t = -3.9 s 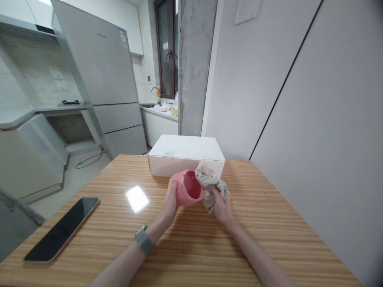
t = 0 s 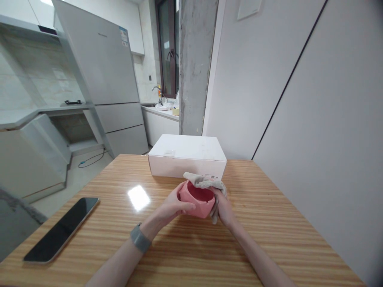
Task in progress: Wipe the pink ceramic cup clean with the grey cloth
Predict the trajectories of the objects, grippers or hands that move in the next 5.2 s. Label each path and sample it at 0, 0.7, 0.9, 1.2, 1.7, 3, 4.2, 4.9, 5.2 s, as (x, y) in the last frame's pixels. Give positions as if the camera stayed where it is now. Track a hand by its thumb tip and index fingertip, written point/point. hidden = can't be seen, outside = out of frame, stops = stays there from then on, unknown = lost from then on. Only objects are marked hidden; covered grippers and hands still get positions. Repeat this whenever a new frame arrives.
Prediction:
pink ceramic cup: (197, 199) (199, 193) (199, 200) (197, 200) (188, 188) (202, 193) (200, 200) (195, 193) (198, 204)
grey cloth: (212, 189) (214, 187) (212, 187) (209, 186) (202, 186) (215, 183) (213, 186) (207, 185) (206, 186)
left hand: (196, 208)/(196, 182) (195, 195)/(191, 178) (197, 208)/(196, 184) (198, 211)/(194, 184) (201, 201)/(183, 174) (196, 196)/(189, 181) (198, 206)/(192, 182) (199, 199)/(187, 178) (197, 210)/(194, 185)

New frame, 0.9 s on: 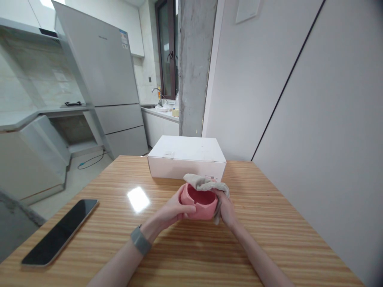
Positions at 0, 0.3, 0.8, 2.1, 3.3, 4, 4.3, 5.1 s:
pink ceramic cup: (199, 202) (197, 201) (188, 189) (202, 194) (200, 202) (195, 194) (198, 205) (199, 199)
grey cloth: (212, 188) (209, 187) (202, 187) (216, 185) (213, 187) (207, 186) (206, 187) (211, 185)
left hand: (197, 209)/(196, 185) (198, 212)/(194, 185) (201, 203)/(183, 175) (196, 198)/(189, 182) (198, 207)/(193, 183) (199, 201)/(188, 179) (197, 211)/(194, 186) (192, 197)/(186, 183)

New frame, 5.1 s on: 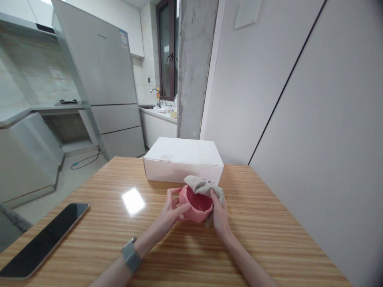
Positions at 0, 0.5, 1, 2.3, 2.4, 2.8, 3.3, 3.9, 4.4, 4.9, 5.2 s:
pink ceramic cup: (196, 204) (193, 214) (196, 201) (193, 206) (190, 199) (197, 198) (181, 187) (202, 205) (191, 196) (195, 202) (195, 203)
grey cloth: (208, 190) (199, 194) (208, 191) (209, 193) (208, 190) (211, 186) (203, 198) (193, 178) (197, 220) (216, 193) (213, 192)
left hand: (189, 202)/(183, 188) (192, 226)/(193, 192) (194, 205)/(186, 187) (196, 220)/(187, 186) (192, 208)/(182, 183) (202, 214)/(186, 186) (188, 197)/(171, 179) (208, 229)/(188, 187) (197, 209)/(177, 181) (202, 220)/(184, 183) (187, 198)/(188, 189)
right hand: (210, 190)/(206, 186) (206, 193)/(201, 191) (212, 191)/(207, 187) (210, 186)/(201, 184) (211, 185)/(199, 182) (215, 184)/(198, 184) (213, 185)/(198, 182) (210, 188)/(199, 189) (203, 190)/(192, 188) (216, 189)/(206, 184) (217, 189)/(208, 186)

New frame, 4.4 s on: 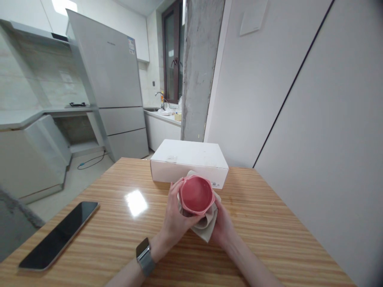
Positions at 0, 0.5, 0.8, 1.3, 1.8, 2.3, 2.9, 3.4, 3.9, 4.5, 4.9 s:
pink ceramic cup: (197, 197) (201, 203) (200, 204) (200, 197) (221, 204) (250, 207) (253, 207) stops
grey cloth: (203, 221) (222, 195) (219, 194) (212, 223) (285, 279) (291, 279) (296, 274) stops
left hand: (202, 210)/(184, 182) (208, 221)/(190, 185) (193, 199)/(194, 191) (195, 200)/(192, 187) (228, 215)/(212, 191) (266, 223)/(241, 194) (268, 229)/(245, 191) (189, 246)/(189, 251) (181, 248)/(180, 259) (181, 251)/(180, 262) (181, 252)/(180, 263)
right hand: (208, 192)/(197, 190) (222, 191)/(212, 186) (222, 191)/(213, 188) (220, 197)/(208, 192) (286, 249)/(277, 245) (301, 249)/(291, 232) (301, 239)/(299, 237) (212, 251)/(212, 264) (208, 255)/(209, 268) (208, 256)/(209, 270) (211, 258)/(207, 262)

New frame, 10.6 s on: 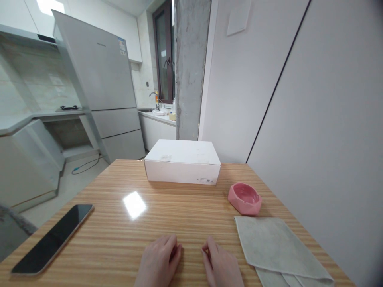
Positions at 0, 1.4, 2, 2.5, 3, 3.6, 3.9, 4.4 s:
pink ceramic cup: (245, 199) (224, 196) (147, 185) stops
grey cloth: (281, 253) (281, 253) (281, 253) (281, 253) (276, 258) (135, 253) (119, 249) (111, 251)
left hand: (176, 243)/(175, 253) (232, 215)/(220, 181) (153, 193)/(143, 176) (155, 194)/(144, 177) (186, 243)/(188, 223) (124, 235)/(126, 212) (100, 235)/(101, 215) (179, 246)/(180, 256)
right hand: (207, 249)/(203, 253) (204, 249)/(204, 261) (202, 247)/(204, 262) outside/(268, 251) (281, 280)/(271, 261) (194, 276)/(187, 258) (229, 259)/(225, 245) (199, 247)/(200, 257)

